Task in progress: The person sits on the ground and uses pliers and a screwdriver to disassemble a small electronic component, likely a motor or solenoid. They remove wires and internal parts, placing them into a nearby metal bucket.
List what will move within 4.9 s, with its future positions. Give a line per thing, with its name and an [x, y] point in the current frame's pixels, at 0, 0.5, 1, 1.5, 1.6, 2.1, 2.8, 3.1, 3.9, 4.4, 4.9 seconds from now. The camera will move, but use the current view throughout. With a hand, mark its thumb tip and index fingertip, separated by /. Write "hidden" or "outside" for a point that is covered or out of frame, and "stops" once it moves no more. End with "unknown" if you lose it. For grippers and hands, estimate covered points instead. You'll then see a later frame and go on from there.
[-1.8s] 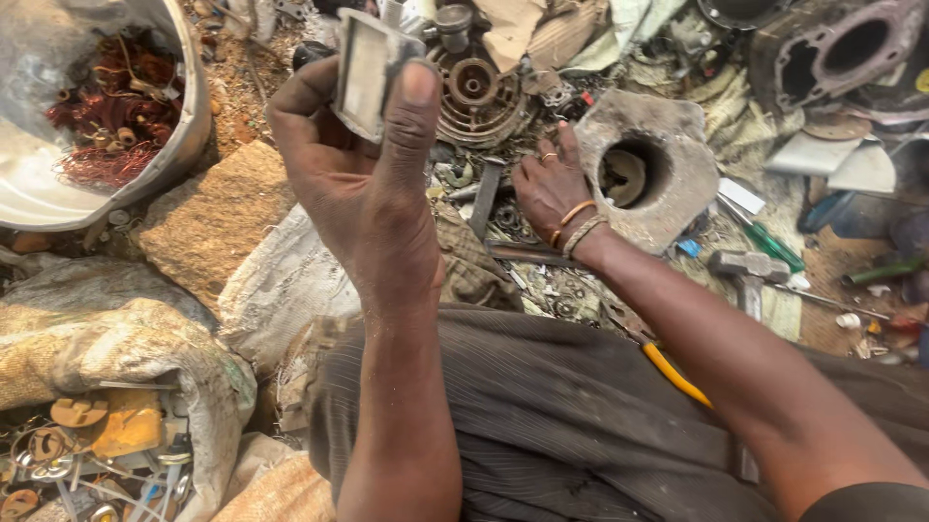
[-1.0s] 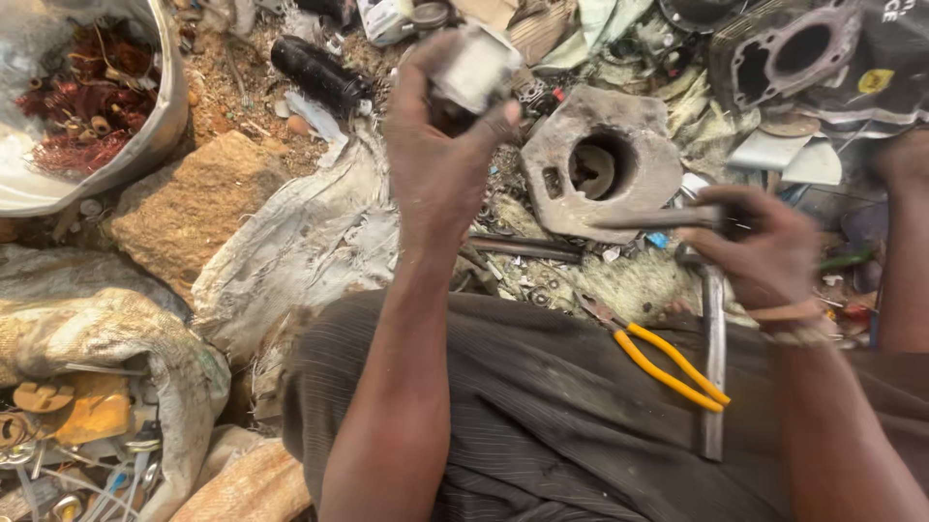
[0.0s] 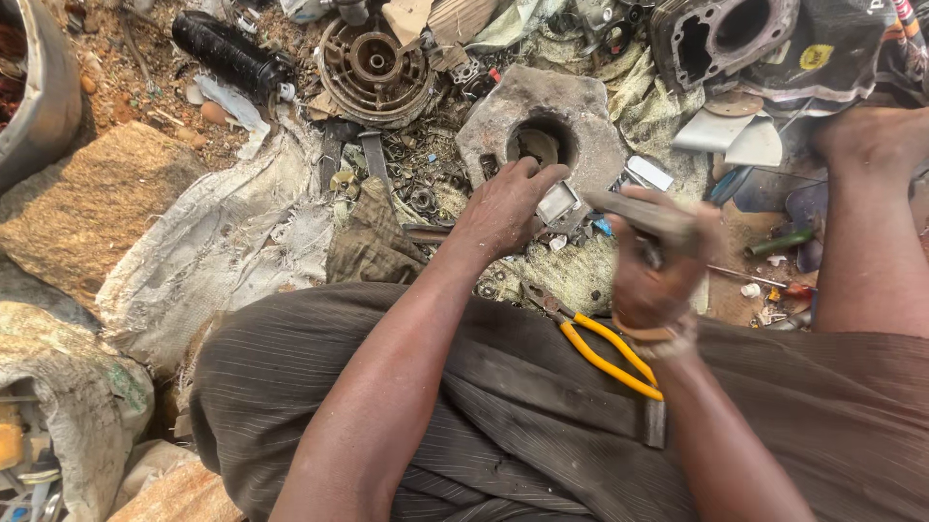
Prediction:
small square metal housing with circuit board: [557, 203] [551, 200] [564, 133] [525, 90] [524, 95] [530, 126] [544, 185] [539, 197] [524, 181] [517, 200] [536, 201]
green-handled screwdriver: [661, 204] [661, 204] [661, 204] [652, 197] [656, 197] [714, 223] [660, 282] [653, 287] [633, 264] [626, 262] [584, 266]
pointed steel chisel: [639, 213] [652, 215] [527, 271] stops
left hand: [527, 215]/[565, 170] [529, 220]/[552, 172] [589, 185]/[569, 102] [527, 109]/[538, 39] [519, 95]/[542, 47] [534, 109]/[555, 93] [578, 163]/[584, 158] [572, 178]/[584, 170] [539, 130]/[562, 141] [535, 175]/[550, 166] [545, 164]/[564, 162]
right hand: [599, 212]/[643, 188] [633, 220]/[711, 196] [590, 266]/[598, 248] [651, 211]/[671, 207] [652, 211]/[673, 198] [725, 259]/[736, 247] [679, 333]/[690, 292] [671, 339]/[671, 286] [646, 315]/[652, 273] [646, 304]/[643, 268] [609, 285]/[596, 270]

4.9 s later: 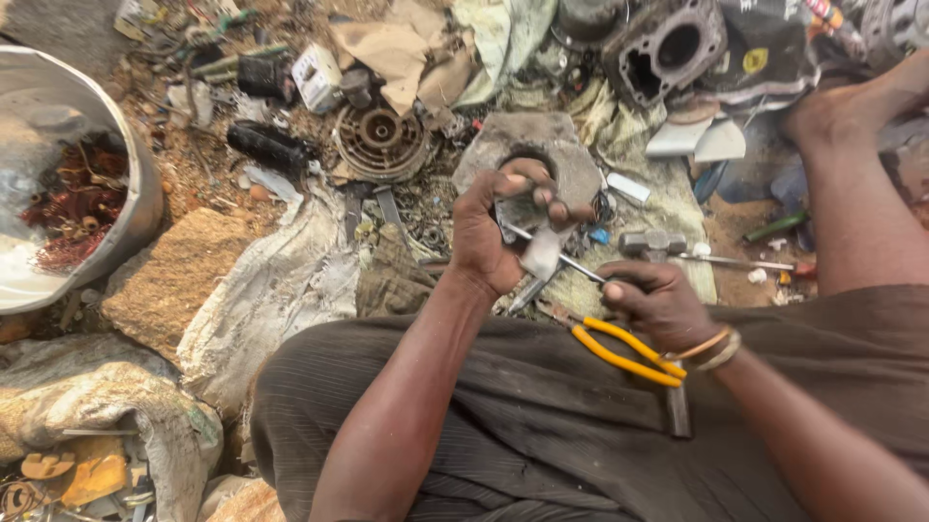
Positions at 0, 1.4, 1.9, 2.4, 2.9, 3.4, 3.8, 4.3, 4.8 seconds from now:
small square metal housing with circuit board: [517, 215] hidden outside [328, 141] [469, 189] [464, 199] [458, 211] [436, 201] [427, 191]
green-handled screwdriver: [584, 271] [541, 241] outside [677, 232] [675, 229] [578, 278] [558, 276] [501, 282] [513, 275]
left hand: [517, 183]/[534, 179] outside/[3, 150] outside [240, 100]/[307, 76] [452, 144]/[490, 144] [451, 152]/[479, 168] [456, 167]/[465, 191] [414, 145]/[422, 168] [377, 124]/[437, 161]
right hand: [612, 287]/[600, 276] [589, 241]/[591, 235] outside/[31, 54] [684, 229]/[700, 215] [688, 272]/[694, 246] [625, 338]/[621, 295] [603, 331]/[589, 280] [517, 342]/[519, 291] [555, 332]/[547, 280]

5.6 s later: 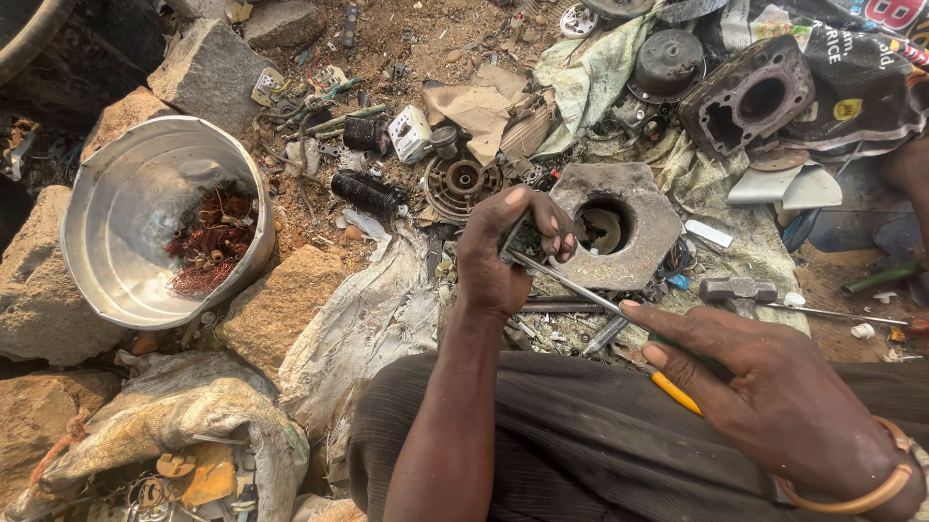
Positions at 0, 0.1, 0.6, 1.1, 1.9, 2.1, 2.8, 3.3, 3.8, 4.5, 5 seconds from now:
small square metal housing with circuit board: [521, 239] [520, 237] [520, 223] [507, 240] [510, 242] [503, 246] [486, 240] [493, 244] [488, 242] [485, 243] [500, 250]
green-handled screwdriver: [614, 309] [609, 308] [572, 309] [609, 325] [611, 318] [607, 315] [587, 319] [574, 313] [550, 329] [557, 314] [593, 303]
left hand: [516, 195]/[544, 228] [511, 195]/[539, 225] [498, 188]/[527, 209] [469, 181]/[517, 215] [505, 196]/[514, 222] [507, 198]/[511, 222] [471, 191]/[484, 209] [478, 197]/[486, 217] [475, 198]/[485, 214] [473, 194]/[483, 215] [493, 204]/[504, 225]
right hand: [641, 362]/[625, 304] [628, 356]/[608, 299] [583, 369]/[585, 315] [639, 383]/[627, 323] [653, 365]/[613, 317] [635, 372]/[612, 317] [625, 387]/[607, 331] [601, 366]/[587, 310] [570, 371]/[567, 331] [575, 355]/[560, 321] [618, 352]/[599, 308]

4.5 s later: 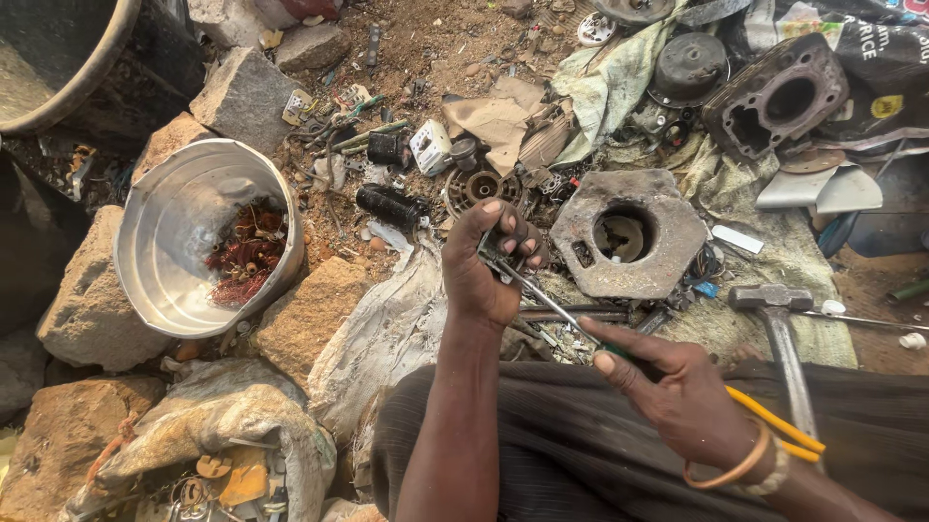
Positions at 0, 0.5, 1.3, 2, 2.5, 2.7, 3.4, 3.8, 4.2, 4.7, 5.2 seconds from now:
small square metal housing with circuit board: [501, 255] [516, 262] [514, 249] [593, 258] [570, 240] [544, 245] [538, 251] [528, 245] [515, 235] [532, 240] [553, 264]
green-handled screwdriver: [576, 325] [610, 314] [595, 302] [657, 231] [657, 246] [663, 347] [629, 350] [600, 331] [646, 326] [681, 317] [676, 308]
left hand: [489, 207]/[499, 228] [508, 218]/[519, 238] [511, 216]/[524, 238] [571, 236]/[590, 223] [557, 206]/[591, 192] [513, 202]/[554, 209] [519, 227]/[548, 231] [508, 226]/[539, 223] [495, 206]/[518, 199] [501, 200]/[541, 211] [562, 231]/[575, 228]
right hand: [595, 366]/[579, 332] [636, 364]/[617, 319] [636, 359]/[599, 299] [619, 281]/[645, 262] [648, 306]/[667, 266] [694, 398]/[695, 357] [662, 377]/[643, 349] [647, 403]/[615, 336] [673, 395]/[658, 335] [732, 382]/[703, 313] [736, 367]/[684, 308]

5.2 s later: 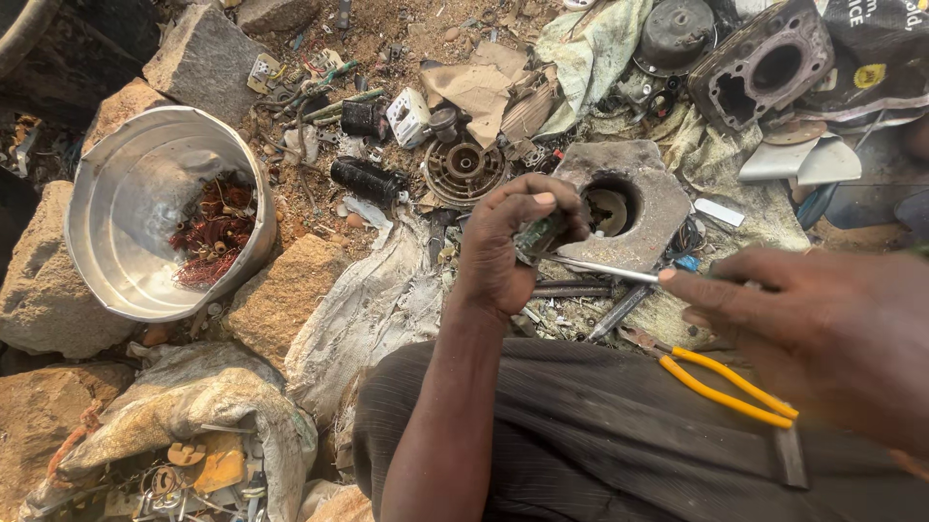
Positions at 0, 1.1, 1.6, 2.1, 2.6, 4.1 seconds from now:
small square metal housing with circuit board: [537, 236] [536, 211] [542, 227] [507, 219] [510, 222] [503, 244]
green-handled screwdriver: [660, 280] [671, 313] [619, 311] [547, 331] [554, 317] [576, 346]
left hand: [546, 201]/[560, 198] [509, 199]/[539, 178] [509, 184]/[523, 226] [467, 179]/[483, 220] [462, 175]/[484, 223] [497, 211]/[521, 201]
right hand: [718, 337]/[669, 279] [723, 369]/[703, 314] [670, 388]/[642, 324] [564, 372]/[556, 327] [584, 361]/[564, 322] [601, 406]/[596, 364]

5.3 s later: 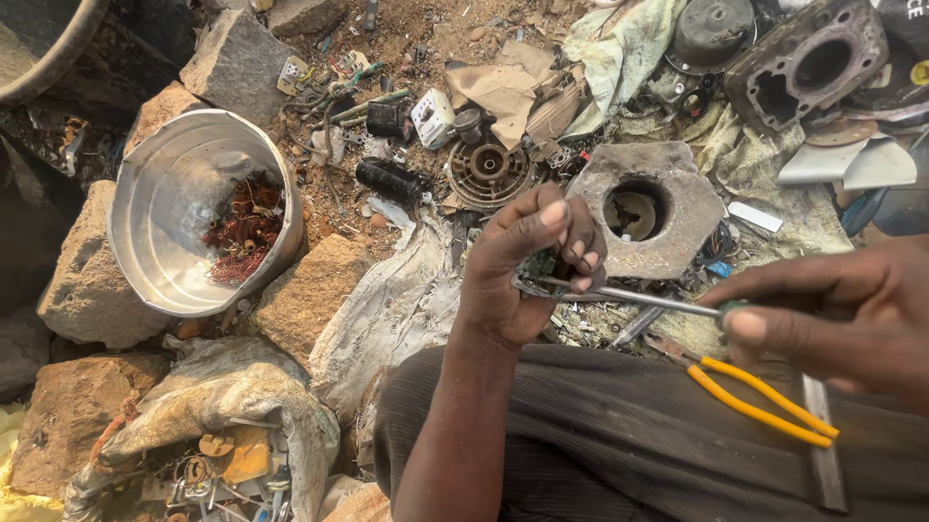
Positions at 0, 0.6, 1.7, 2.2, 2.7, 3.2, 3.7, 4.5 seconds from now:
small square metal housing with circuit board: [543, 270] [527, 236] [522, 238] [543, 215] [578, 228] [566, 224] [578, 243] [574, 236]
green-handled screwdriver: [682, 306] [664, 307] [632, 278] [665, 275] [719, 296] [723, 303] [709, 302] [717, 241]
left hand: [559, 212]/[545, 242] [529, 185]/[537, 201] [518, 181]/[519, 211] [529, 167]/[565, 158] [556, 184]/[605, 177] [533, 175]/[589, 188] [584, 204]/[610, 205] [546, 174]/[621, 188]
right hand: [738, 327]/[718, 305] [678, 342]/[665, 303] [675, 279]/[663, 291] [692, 308]/[693, 275] [796, 367]/[773, 312] [754, 359]/[771, 305] [727, 352]/[728, 301] [746, 297]/[731, 236]

